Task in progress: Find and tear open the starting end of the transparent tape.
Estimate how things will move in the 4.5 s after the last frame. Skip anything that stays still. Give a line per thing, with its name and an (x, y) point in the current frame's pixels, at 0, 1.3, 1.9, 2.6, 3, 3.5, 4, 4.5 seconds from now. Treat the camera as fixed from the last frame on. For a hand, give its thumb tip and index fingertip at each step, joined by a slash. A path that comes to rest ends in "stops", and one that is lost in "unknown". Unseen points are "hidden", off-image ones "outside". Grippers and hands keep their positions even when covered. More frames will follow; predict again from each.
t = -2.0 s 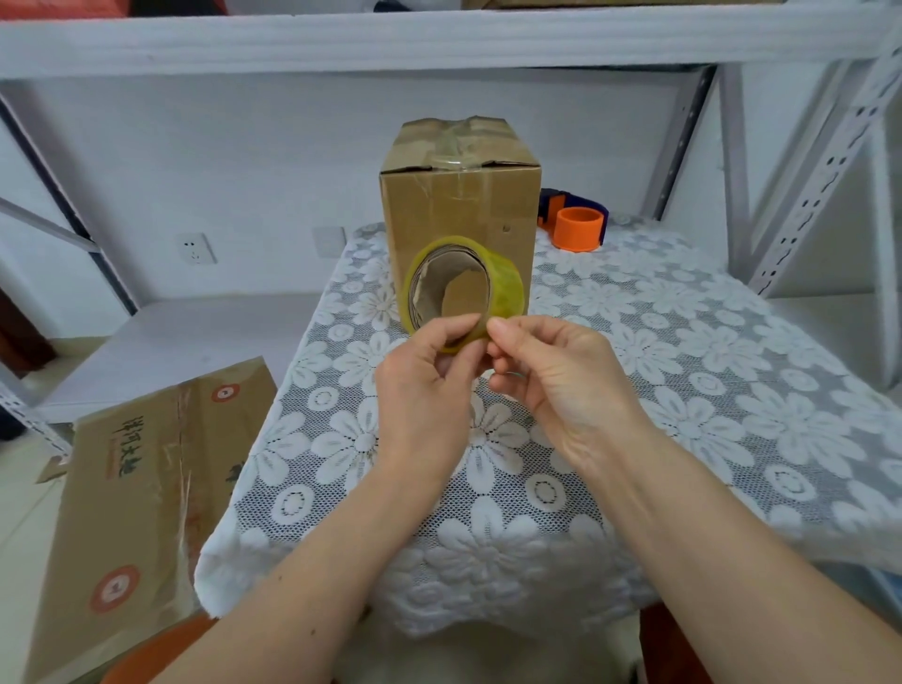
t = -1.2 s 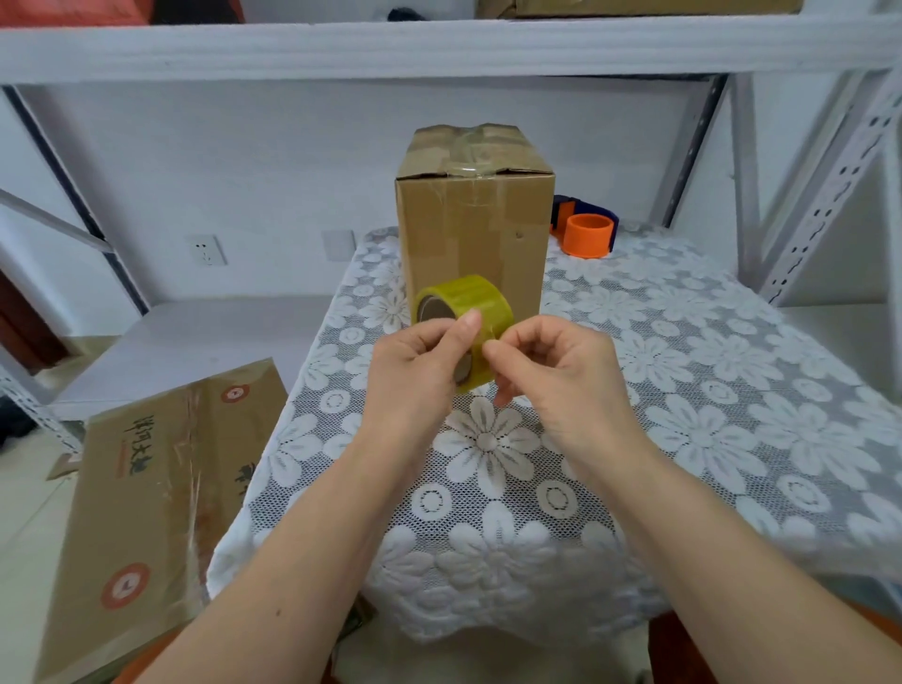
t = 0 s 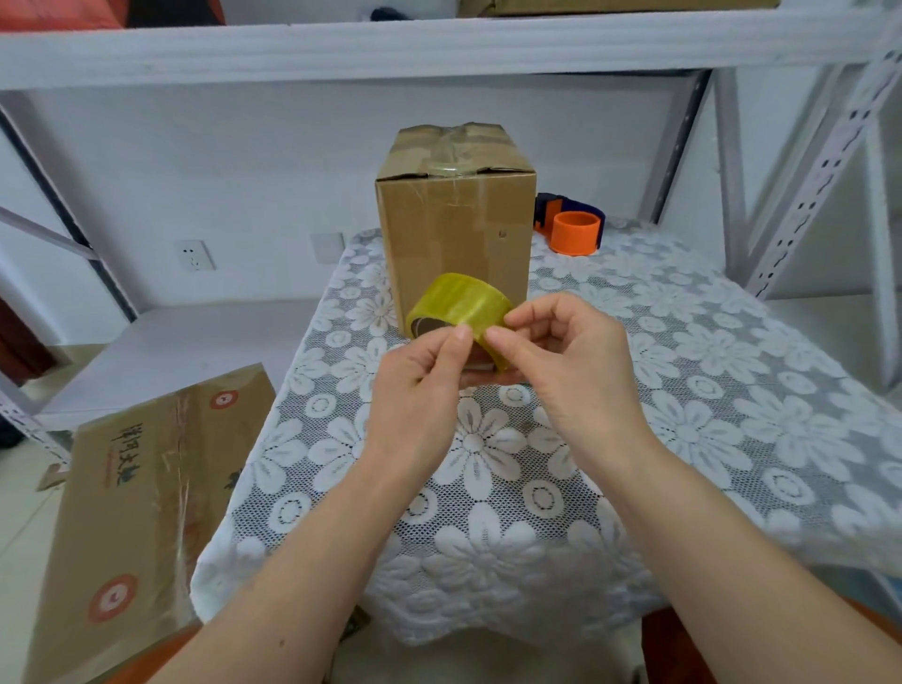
yellowish transparent tape roll: (461, 322) (455, 320) (443, 318) (443, 317) (442, 323) (432, 324) (426, 330) (458, 350)
left hand: (466, 328)/(504, 343) (461, 333)/(489, 347) (474, 338)/(475, 338) (492, 350)/(487, 342) (468, 323)/(476, 337) (448, 316)/(462, 325) (425, 294)/(437, 317) (489, 354)/(480, 324)
right hand: (483, 335)/(502, 326) (490, 332)/(491, 338) (482, 333)/(481, 338) (479, 333)/(489, 342) (484, 333)/(486, 350) (482, 332)/(482, 345) (454, 339)/(468, 375) (486, 329)/(477, 320)

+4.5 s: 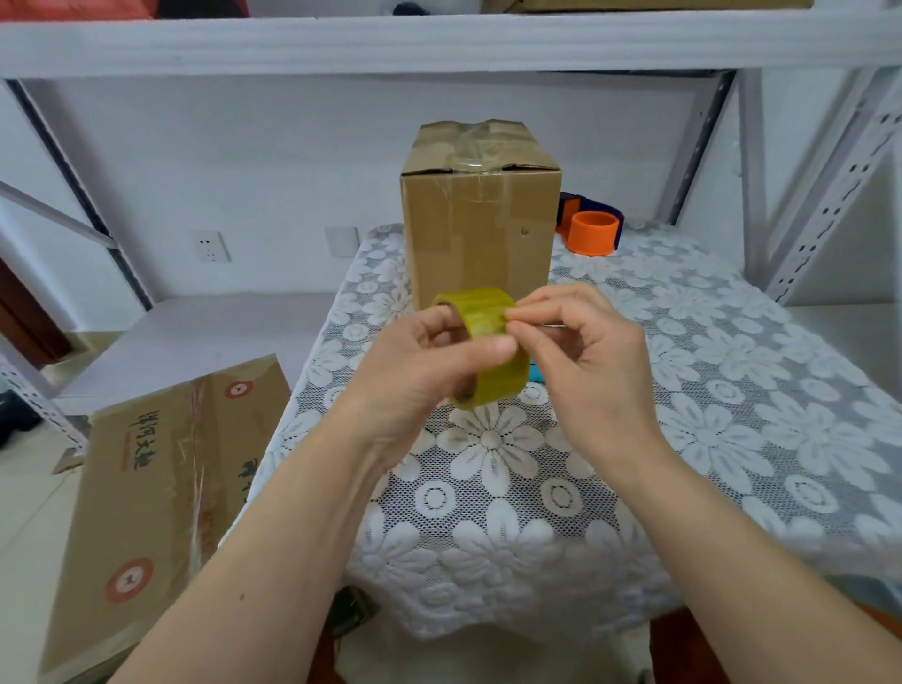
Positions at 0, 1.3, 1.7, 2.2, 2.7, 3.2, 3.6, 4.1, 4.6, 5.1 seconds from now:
yellowish transparent tape roll: (482, 346) (504, 390) (506, 392) (503, 422) (508, 424) (509, 424) (504, 418) (498, 407) stops
left hand: (515, 350)/(504, 321) (486, 340)/(490, 343) (490, 332)/(493, 337) (491, 325)/(494, 330) (491, 333)/(502, 341) (520, 353)/(501, 335) (503, 338)/(507, 337) (494, 332)/(504, 333) (501, 323)/(510, 325) (492, 312)/(494, 313)
right hand: (510, 326)/(503, 316) (521, 343)/(519, 357) (524, 331)/(520, 344) (521, 330)/(511, 342) (513, 344)/(511, 347) (514, 340)/(502, 339) (489, 358)/(510, 317) (477, 371)/(483, 349) (482, 360)/(489, 330) (481, 363)/(494, 341)

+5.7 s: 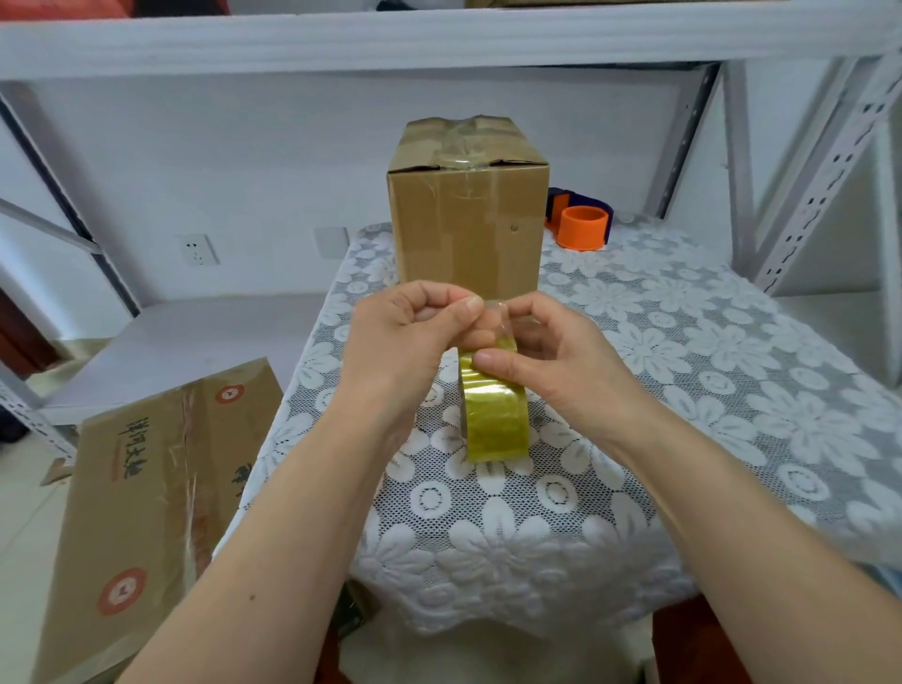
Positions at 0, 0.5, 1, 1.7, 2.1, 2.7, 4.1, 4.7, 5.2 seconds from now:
yellowish transparent tape roll: (493, 399) (503, 394) (513, 400) (527, 407) (535, 410) (527, 409) (536, 401) (515, 365) (544, 339)
left hand: (479, 306)/(480, 305) (457, 299)/(482, 304) (465, 326)/(490, 306) (482, 318)/(457, 299) (507, 333)/(507, 310) (508, 336)/(509, 317) (486, 325)/(484, 340) (513, 373)/(519, 346) (531, 356)/(529, 328)
right hand: (472, 362)/(484, 328) (479, 346)/(509, 275) (484, 343)/(500, 287) (516, 308)/(522, 290) (516, 309)/(528, 291) (516, 311)/(522, 291) (523, 306)/(536, 333) (503, 323)/(504, 285) (552, 311)/(559, 280)

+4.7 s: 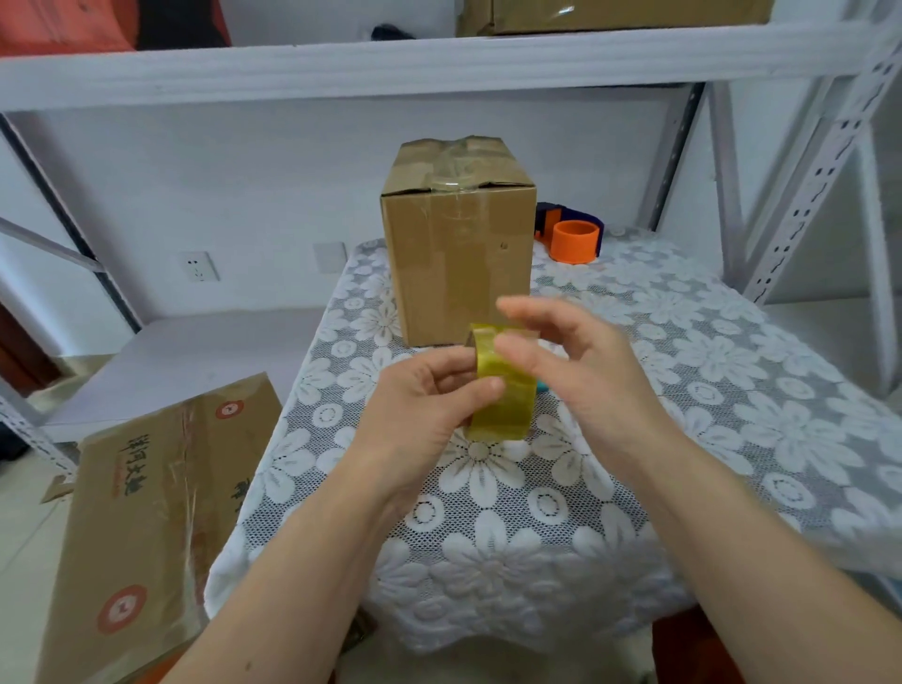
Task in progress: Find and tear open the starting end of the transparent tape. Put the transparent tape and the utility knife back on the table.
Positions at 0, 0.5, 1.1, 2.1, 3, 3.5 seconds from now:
yellowish transparent tape roll: (500, 384) (527, 359) (676, 266) (648, 231) (652, 239) (652, 239)
small teal utility knife: (540, 388) (540, 388) (540, 388) (540, 388) (576, 337) (668, 297)
left hand: (503, 389)/(508, 362) (519, 373)/(518, 345) (560, 306)/(583, 289) (583, 282)/(594, 261) (508, 317)/(546, 290) (564, 299)/(605, 279)
right hand: (491, 342)/(492, 305) (537, 329)/(546, 298) (644, 303)/(644, 300) (603, 271)/(601, 255) (572, 345)/(564, 330) (670, 306)/(665, 281)

